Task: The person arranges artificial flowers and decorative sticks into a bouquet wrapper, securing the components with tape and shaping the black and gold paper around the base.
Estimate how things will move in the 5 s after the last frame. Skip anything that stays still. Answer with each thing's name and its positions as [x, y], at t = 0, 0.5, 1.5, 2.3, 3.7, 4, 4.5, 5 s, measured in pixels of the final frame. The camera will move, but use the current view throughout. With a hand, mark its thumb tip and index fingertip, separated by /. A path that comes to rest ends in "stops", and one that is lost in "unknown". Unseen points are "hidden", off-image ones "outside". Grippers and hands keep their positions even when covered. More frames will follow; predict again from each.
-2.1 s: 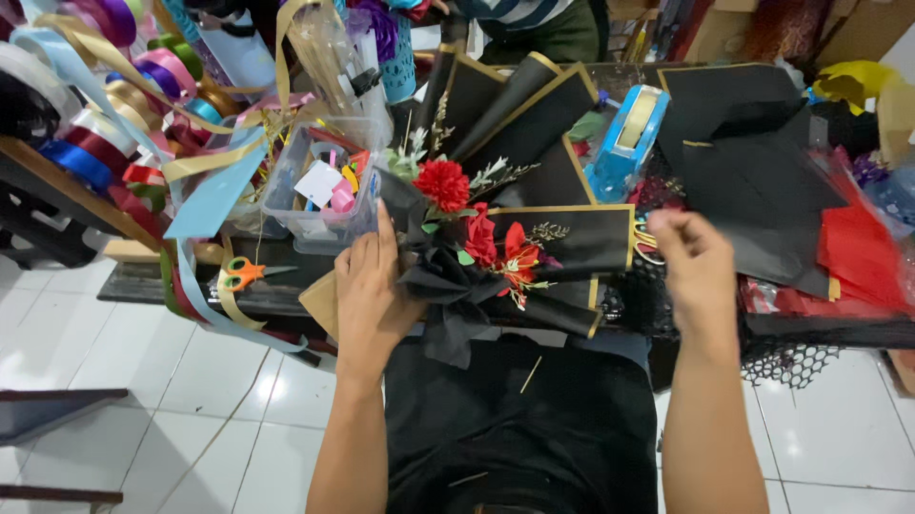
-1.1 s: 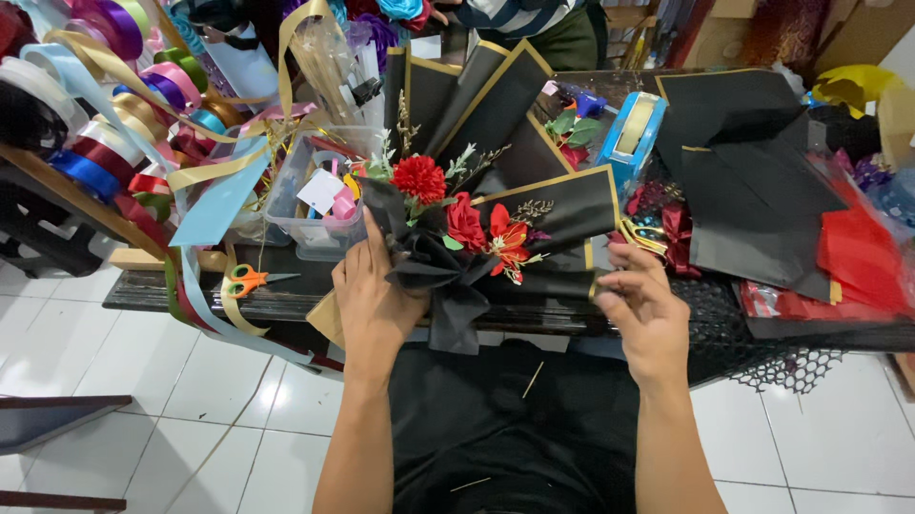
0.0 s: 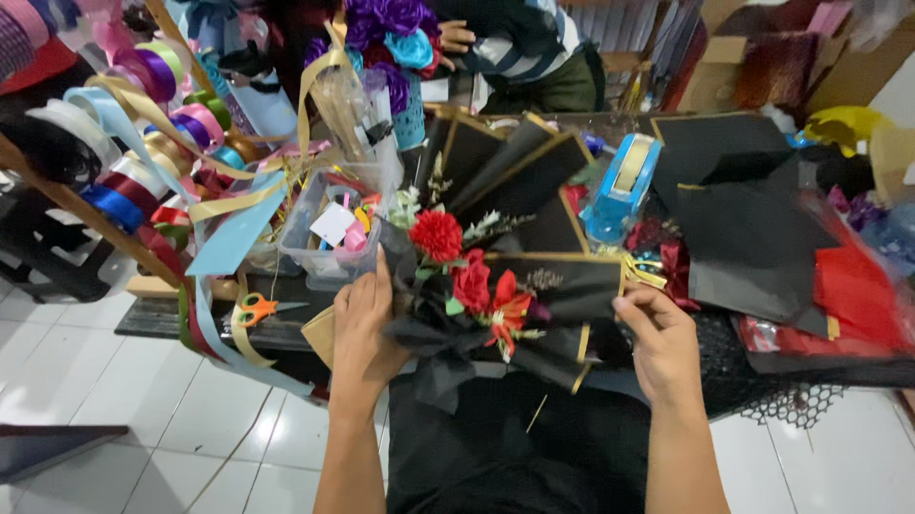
red flower bouquet in black and gold wrap on cardboard base: [457, 274] [450, 279] [431, 272] [460, 297] [466, 289] [466, 229] [502, 197] [518, 220]
left hand: [427, 323]/[380, 251] [422, 329]/[367, 257] [422, 328]/[360, 265] [423, 340]/[394, 266] [430, 331]/[394, 256] [464, 287]/[389, 217] [503, 256]/[436, 203] [523, 269]/[463, 244]
right hand: [618, 296]/[622, 302] [652, 274]/[643, 283] [560, 337]/[572, 337] [628, 306]/[627, 319] [654, 226]/[648, 226] [621, 272]/[621, 274] [607, 275]/[608, 276] [546, 276]/[549, 266]

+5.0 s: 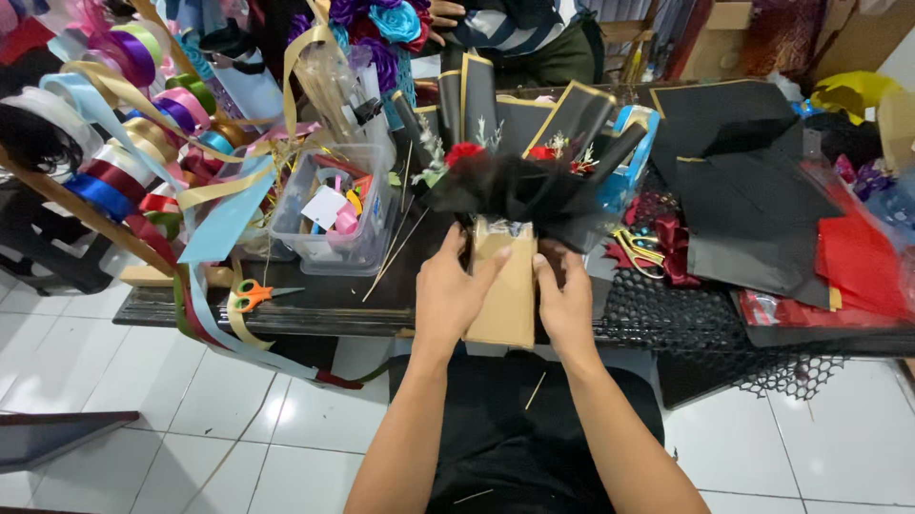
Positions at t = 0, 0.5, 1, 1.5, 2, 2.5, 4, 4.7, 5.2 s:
red flower bouquet in black and gold wrap on cardboard base: [508, 200] [497, 212] [498, 208] [501, 204] [523, 186] [767, 179] [758, 191] stops
thin cream tape roll: [498, 108] [498, 108] [498, 108] [498, 108] [498, 108] [498, 108] [500, 119] [505, 141] [545, 176]
left hand: [512, 250]/[452, 226] [481, 260]/[462, 252] [490, 260]/[461, 247] [482, 263]/[466, 243] [495, 252]/[474, 213] [578, 237]/[583, 227] [483, 128]/[473, 118] [477, 123]/[497, 123] [538, 148]/[539, 151]
right hand: [538, 256]/[541, 246] [529, 258]/[525, 247] [522, 262]/[530, 241] [525, 265]/[535, 245] [534, 249]/[556, 219] [768, 236]/[799, 226] [511, 139]/[513, 133] [523, 160]/[520, 159] [563, 209]/[559, 202]

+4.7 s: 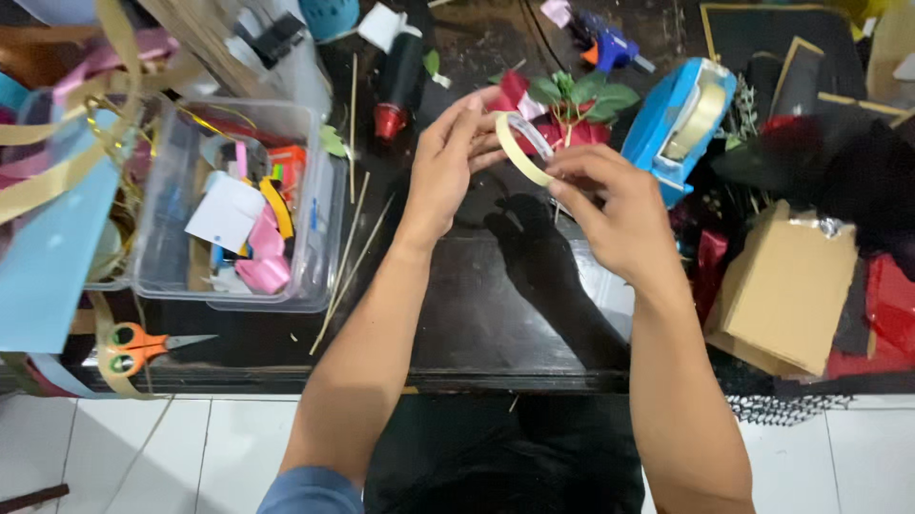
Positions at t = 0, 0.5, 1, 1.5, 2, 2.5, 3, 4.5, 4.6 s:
thin cream tape roll: [526, 148] [591, 227] [608, 245] [599, 242] [607, 248] [605, 227] [547, 167] [419, 103] [435, 103]
clear yellowish tape roll: [696, 117] [696, 117] [696, 117] [696, 117] [696, 117] [696, 117] [699, 99] [468, 181] [466, 187]
left hand: [478, 103]/[504, 92] [583, 178]/[580, 175] [573, 202]/[594, 182] [564, 188]/[566, 166] [541, 210]/[558, 188] [618, 234]/[619, 229] [567, 166]/[567, 173] [381, 84]/[435, 98] [398, 90]/[448, 105]
right hand: [551, 182]/[544, 174] [605, 267]/[601, 258] [621, 287]/[617, 280] [621, 285]/[615, 277] [624, 290]/[619, 280] [652, 250]/[630, 243] [686, 103]/[699, 120] [454, 204]/[454, 188] [442, 204]/[451, 191]

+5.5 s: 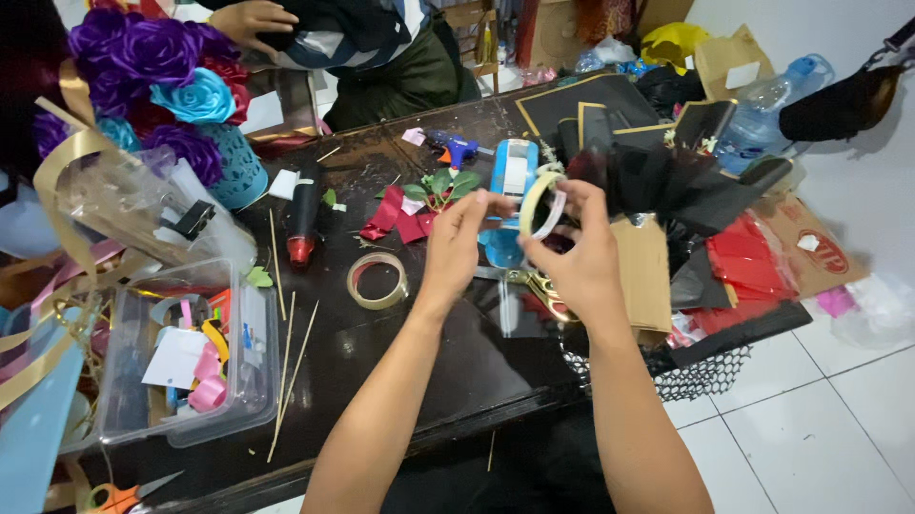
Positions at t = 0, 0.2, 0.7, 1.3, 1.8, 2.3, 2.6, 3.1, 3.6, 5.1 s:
thin cream tape roll: [542, 206] [563, 201] [537, 175] [540, 147] [543, 116] [540, 113] [525, 113] [516, 179] [510, 174] [500, 172]
left hand: [483, 195]/[512, 202] [519, 245]/[521, 221] [515, 195]/[509, 164] [519, 173]/[518, 147] [525, 114]/[521, 116] [525, 132]/[515, 116] [514, 151]/[510, 124] [487, 211]/[495, 192] [487, 218]/[495, 211] [504, 255]/[501, 213]
right hand: [519, 241]/[558, 185] [536, 228]/[582, 186] [513, 198]/[559, 163] [520, 156]/[558, 143] [546, 134]/[548, 127] [541, 101]/[519, 119] [516, 115]/[529, 115] [544, 170]/[552, 158] [523, 171]/[532, 158] [512, 221]/[515, 214]

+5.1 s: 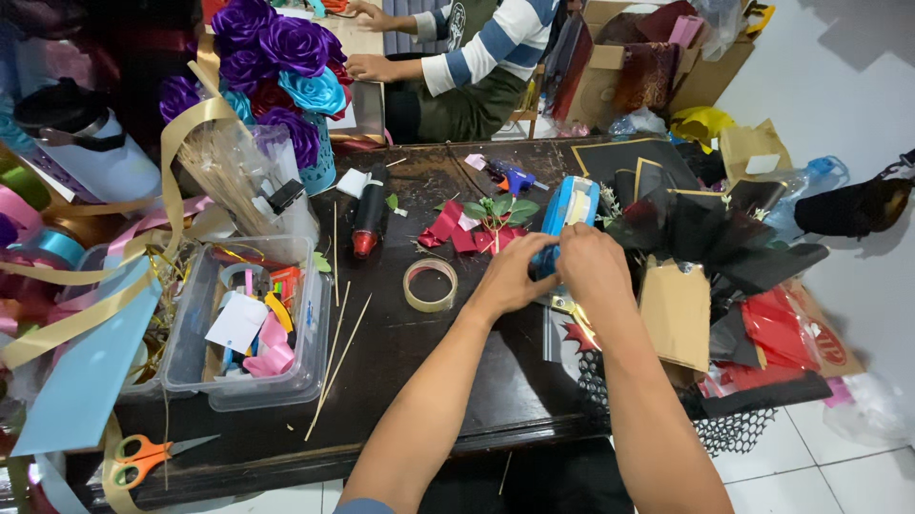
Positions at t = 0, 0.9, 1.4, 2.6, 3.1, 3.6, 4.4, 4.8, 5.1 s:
red flower bouquet in black and gold wrap on cardboard base: [686, 250] [686, 250] [686, 250] [686, 250] [686, 250] [686, 250] [685, 256] [695, 227] [485, 265]
blue tape dispenser: [568, 228] [567, 230] [568, 230] [567, 229] [566, 220] [577, 203] stops
small strip of cream tape: hidden hidden hidden hidden [558, 253] [654, 298] hidden hidden hidden
left hand: [561, 279]/[563, 241] [553, 271]/[573, 243] [558, 268]/[571, 251] [548, 269]/[568, 246] [553, 260]/[549, 237] [562, 246]/[553, 220] [723, 315]/[650, 282] [722, 331]/[644, 245] [532, 333]/[448, 279]
right hand: [566, 251]/[569, 245] [555, 281]/[560, 270] [576, 276]/[581, 277] [561, 262]/[561, 265] [561, 267]/[572, 256] [634, 290]/[646, 280] [714, 303]/[718, 299] [712, 314]/[725, 293] [513, 322]/[535, 299]

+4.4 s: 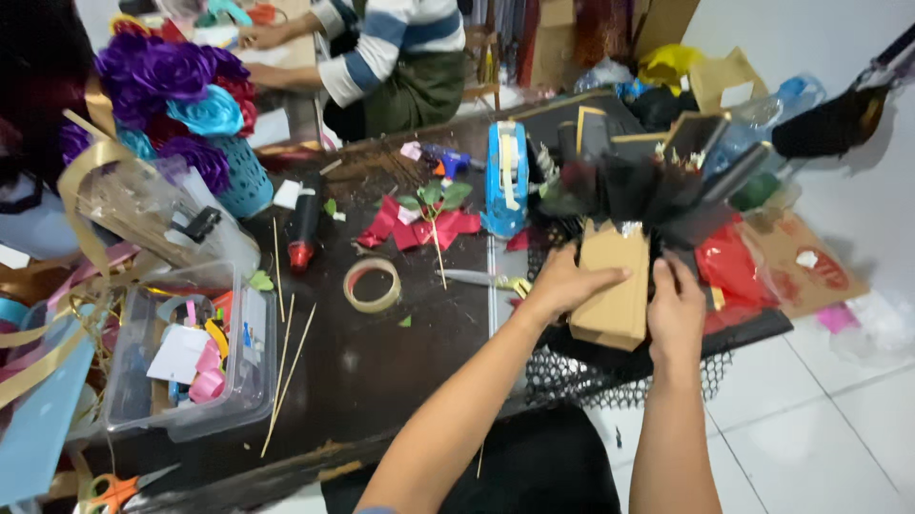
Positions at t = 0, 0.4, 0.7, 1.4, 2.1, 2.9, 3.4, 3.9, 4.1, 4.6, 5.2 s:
red flower bouquet in black and gold wrap on cardboard base: [626, 214] [614, 185] [414, 260] [381, 260] [360, 254] [376, 260] [376, 255] [370, 259] [371, 261] [372, 261] [364, 255]
small strip of cream tape: hidden hidden hidden hidden [516, 197] [430, 296] [406, 293] [390, 289] [389, 290] [400, 286] hidden
left hand: [645, 273]/[588, 248] [622, 292]/[549, 215] [440, 324]/[363, 282] [389, 277]/[381, 290] [363, 304]/[329, 298] [390, 280]/[372, 289] [389, 281]/[361, 289] [385, 287]/[366, 284] [410, 298]/[377, 288] [399, 285]/[389, 291] [355, 281]/[354, 303]
right hand: [656, 258]/[664, 253] [639, 272]/[649, 249] [448, 311]/[469, 285] [418, 313]/[409, 295] [523, 200]/[522, 216] [447, 295]/[434, 291] [416, 293]/[415, 280] [405, 286]/[437, 278] [403, 289]/[434, 280] [395, 292]/[439, 281] [409, 290]/[418, 281]

